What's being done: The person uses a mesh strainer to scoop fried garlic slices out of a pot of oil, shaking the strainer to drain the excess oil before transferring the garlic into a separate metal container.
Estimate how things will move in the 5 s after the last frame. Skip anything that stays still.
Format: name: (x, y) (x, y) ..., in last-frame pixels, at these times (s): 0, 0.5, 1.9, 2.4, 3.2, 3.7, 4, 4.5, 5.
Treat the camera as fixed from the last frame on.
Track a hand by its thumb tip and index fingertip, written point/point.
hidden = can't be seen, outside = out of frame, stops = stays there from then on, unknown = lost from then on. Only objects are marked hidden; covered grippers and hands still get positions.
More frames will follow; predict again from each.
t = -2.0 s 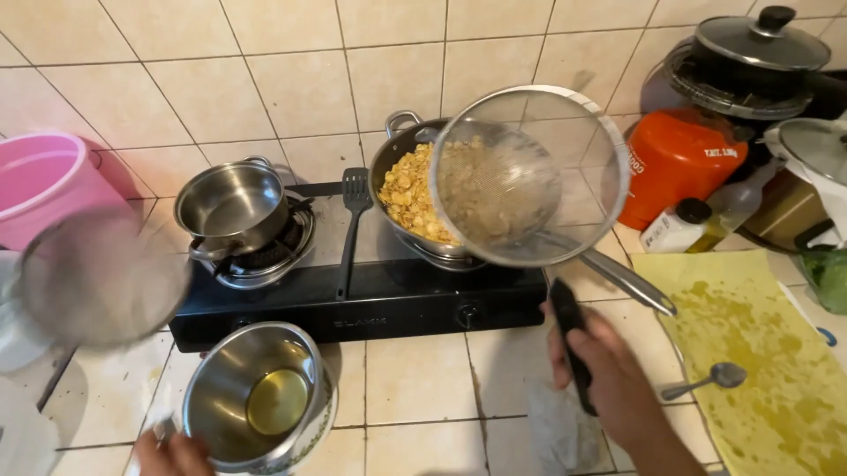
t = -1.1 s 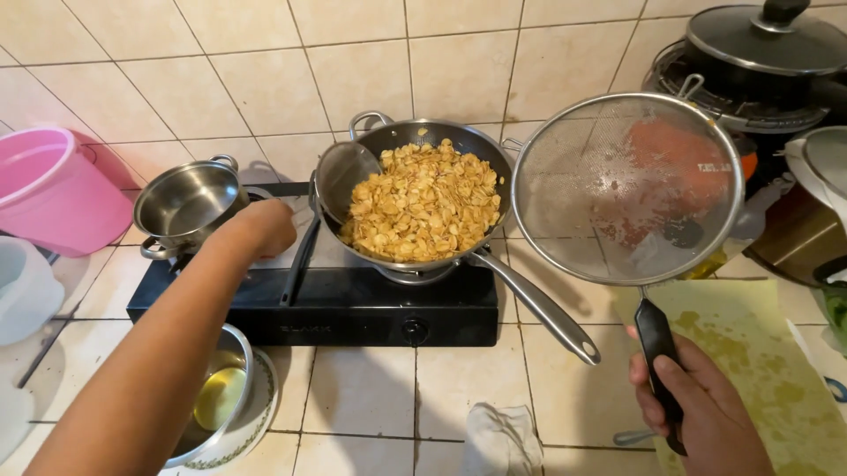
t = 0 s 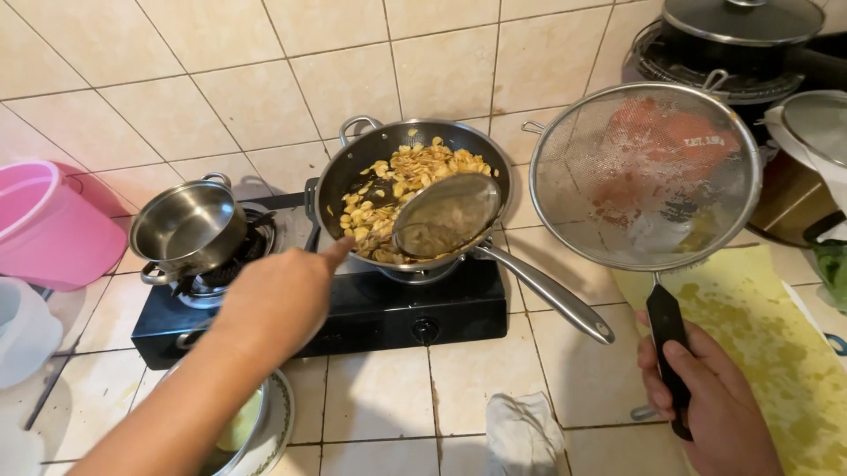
flat mesh skimmer with wire handle: (446, 216) (422, 161) (367, 118) (358, 209) (410, 191) (422, 131) (429, 126) (358, 172) (435, 199)
large mesh strainer with black handle: (644, 177) (643, 186) (602, 174) (586, 172) (556, 146) (463, 156) (451, 179) (471, 145) (489, 150)
pile of fried garlic slices: (404, 192) (422, 207) (428, 198) (428, 198) (445, 191) (429, 154) (447, 184) (469, 149) (488, 155)
left hand: (284, 291)/(350, 232) (295, 253)/(335, 200) (295, 189)/(314, 144) (332, 251)/(348, 254) (391, 246)/(385, 232) (375, 235)/(372, 200) (358, 253)/(364, 202) (334, 239)/(332, 250) (423, 232)/(431, 240)
right hand: (668, 345)/(643, 314) (670, 351)/(643, 321) (651, 322)/(625, 300) (658, 299)/(639, 322) (623, 249)/(616, 266) (499, 229)/(487, 233) (490, 244)/(481, 241) (524, 220)/(515, 228) (553, 234)/(540, 238)

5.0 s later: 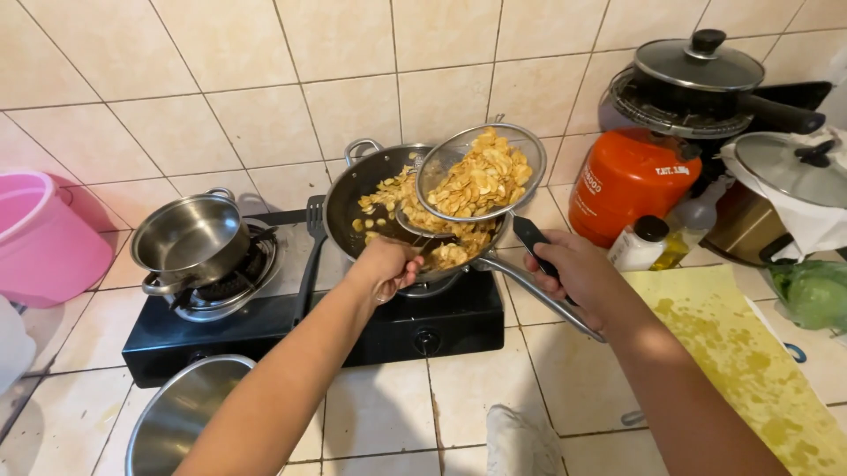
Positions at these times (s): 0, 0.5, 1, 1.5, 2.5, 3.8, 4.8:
flat mesh skimmer with wire handle: (426, 219) (380, 184) (410, 153) (420, 154) (356, 163) (368, 170) (420, 136)
large mesh strainer with black handle: (480, 173) (494, 184) (433, 193) (433, 191) (459, 173) (466, 198) (436, 192)
pile of fried garlic slices: (480, 177) (496, 187) (429, 191) (430, 192) (458, 175) (463, 200) (434, 190)
left hand: (414, 250)/(422, 258) (346, 254)/(339, 241) (361, 287)/(362, 241) (344, 293)/(358, 238) (317, 243)/(319, 216) (336, 259)/(334, 243) (348, 291)/(358, 237)
right hand: (539, 250)/(526, 254) (536, 259)/(527, 274) (470, 262)/(459, 268) (470, 264)/(459, 258) (504, 238)/(490, 244) (505, 266)/(495, 282) (475, 267)/(459, 268)

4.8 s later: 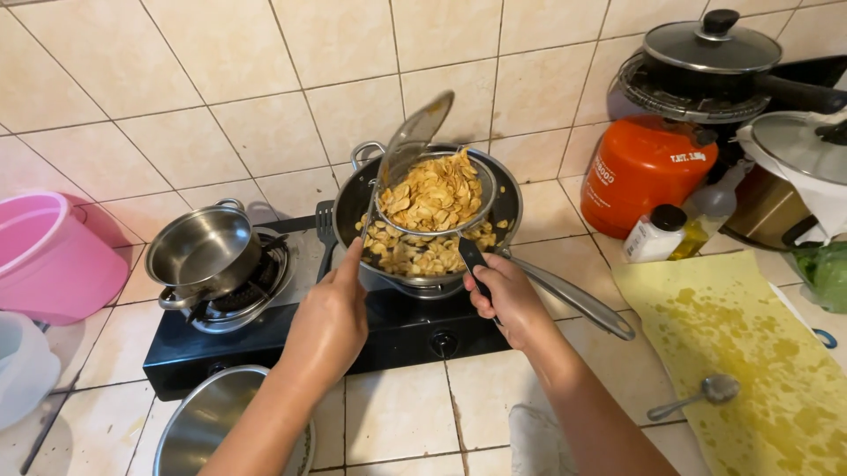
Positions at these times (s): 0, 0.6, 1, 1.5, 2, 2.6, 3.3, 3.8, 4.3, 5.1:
flat mesh skimmer with wire handle: (416, 138) (351, 151) (350, 216) (457, 232) (400, 199) (406, 157) (410, 145) (344, 178) (433, 221) (369, 142)
large mesh strainer with black handle: (435, 193) (453, 184) (467, 169) (483, 165) (487, 181) (432, 197) (432, 193) (455, 181) (462, 166) (465, 197)
pile of fried garlic slices: (433, 192) (450, 181) (463, 167) (479, 162) (483, 180) (430, 195) (427, 191) (451, 177) (456, 162) (461, 195)
left hand: (352, 298)/(358, 243) (317, 253)/(317, 223) (318, 271)/(320, 288) (406, 276)/(412, 274) (377, 272)/(372, 261) (362, 309)/(364, 259) (340, 285)/(348, 234) (315, 253)/(312, 231) (401, 270)/(400, 262) (340, 261)/(341, 233)
right hand: (478, 267)/(463, 268) (497, 253)/(484, 250) (519, 243)/(508, 240) (534, 240)/(526, 252) (537, 259)/(526, 263) (474, 270)/(460, 286) (472, 269)/(454, 280) (498, 257)/(484, 257) (512, 250)/(499, 248) (501, 272)/(488, 286)

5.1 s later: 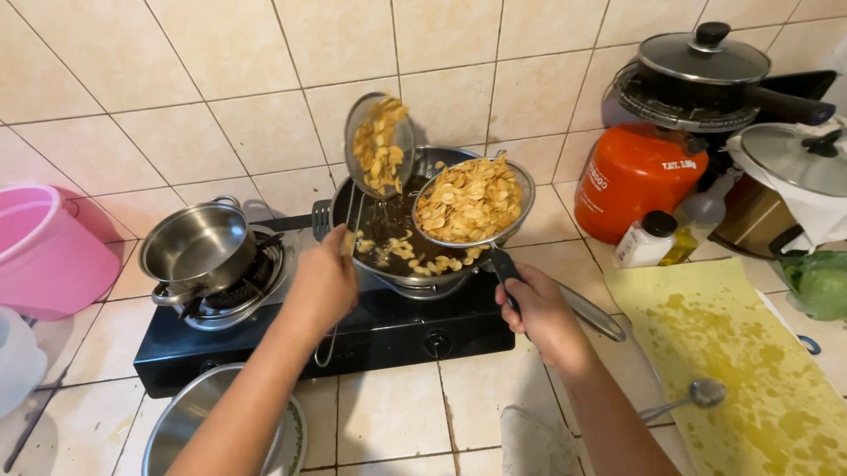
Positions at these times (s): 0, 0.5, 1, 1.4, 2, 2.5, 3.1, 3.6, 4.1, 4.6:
flat mesh skimmer with wire handle: (379, 144) (427, 156) (385, 135) (356, 207) (442, 213) (384, 162) (435, 161) (398, 133) (366, 165) (362, 184)
large mesh strainer with black handle: (474, 202) (441, 203) (451, 193) (466, 171) (481, 169) (479, 199) (441, 205) (451, 200) (466, 172) (469, 169)
pile of fried garlic slices: (470, 200) (435, 203) (447, 190) (461, 168) (474, 166) (474, 197) (435, 206) (447, 199) (460, 170) (461, 167)
left hand: (347, 263)/(348, 235) (356, 310)/(370, 254) (330, 255)/(337, 215) (330, 272)/(333, 286) (422, 260)/(422, 254) (362, 251)/(357, 233) (359, 308)/(374, 258) (337, 267)/(343, 223) (327, 243)/(332, 215) (310, 253)/(320, 230)
right hand: (509, 278)/(495, 292) (478, 283)/(466, 300) (494, 270)/(479, 282) (514, 254)/(501, 256) (532, 259)/(518, 254) (520, 278)/(508, 291) (479, 286)/(466, 295) (493, 281)/(479, 293) (517, 264)/(503, 267) (522, 263)/(508, 261)

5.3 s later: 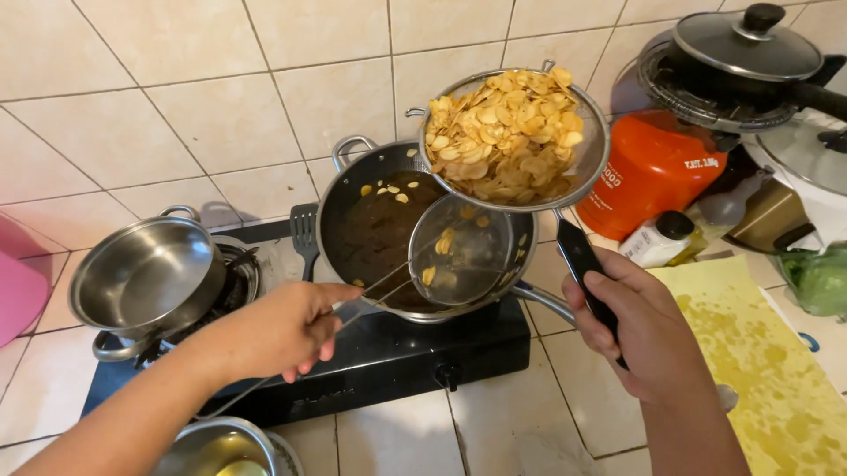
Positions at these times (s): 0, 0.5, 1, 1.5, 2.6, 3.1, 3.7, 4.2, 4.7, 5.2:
flat mesh skimmer with wire handle: (461, 250) (472, 256) (472, 258) (493, 250) (488, 237) (490, 229) (449, 232) (422, 281) (418, 272) (412, 260)
large mesh strainer with black handle: (515, 139) (530, 149) (547, 152) (550, 150) (540, 152) (536, 146) (518, 156) (517, 158) (504, 166) (505, 160)
pile of fried garlic slices: (506, 135) (522, 146) (539, 149) (543, 146) (532, 147) (528, 143) (510, 154) (509, 159) (496, 166) (497, 160)
left hand: (332, 324)/(361, 290) (352, 328)/(379, 300) (356, 330)/(383, 307) (394, 325)/(417, 310) (407, 324)/(419, 297) (411, 310)/(425, 286) (279, 298)/(331, 262) (246, 237)/(285, 225) (267, 205)/(290, 200) (239, 197)/(299, 215)
right hand: (588, 279)/(563, 265) (607, 292)/(582, 279) (632, 293)/(602, 272) (631, 293)/(605, 271) (624, 293)/(593, 273) (625, 290)/(609, 297) (604, 289)/(581, 273) (603, 287)/(581, 266) (589, 289)/(563, 269) (586, 288)/(564, 269)

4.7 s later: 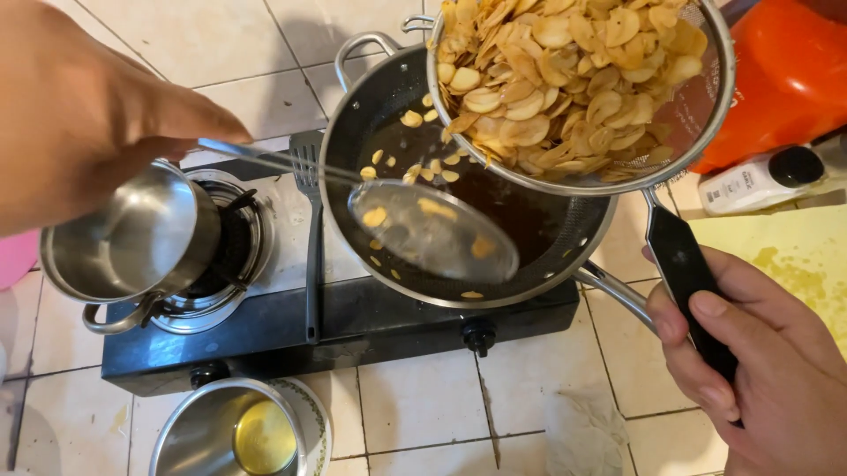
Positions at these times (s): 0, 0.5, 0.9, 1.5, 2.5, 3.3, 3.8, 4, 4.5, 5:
flat mesh skimmer with wire handle: (433, 233) (423, 239) (404, 201) (333, 73) (363, 111) (456, 32) (317, 7) (306, 53) (387, 166) (424, 78)
large mesh strainer with black handle: (581, 77) (584, 66) (579, 63) (531, 42) (535, 97) (468, 117) (498, 102) (516, 90) (535, 58) (571, 42)
pile of fried garlic slices: (566, 77) (570, 66) (564, 59) (514, 37) (521, 91) (458, 120) (487, 100) (504, 85) (521, 50) (555, 34)
left hand: (203, 143)/(243, 129) (114, 156)/(241, 172) (149, 129)/(229, 135) (190, 195)/(240, 146) (323, 258)/(314, 223) (326, 317)/(333, 242) (267, 236)/(263, 167) (275, 192)/(265, 162) (303, 246)/(310, 221) (394, 166)/(390, 148)
right hand: (695, 300)/(650, 253) (689, 295)/(652, 255) (681, 285)/(644, 248) (622, 258)/(587, 227) (597, 255)/(574, 245) (532, 263)/(515, 275) (562, 251)/(535, 263) (581, 249)/(557, 260) (608, 241)/(586, 230) (646, 241)/(618, 237)

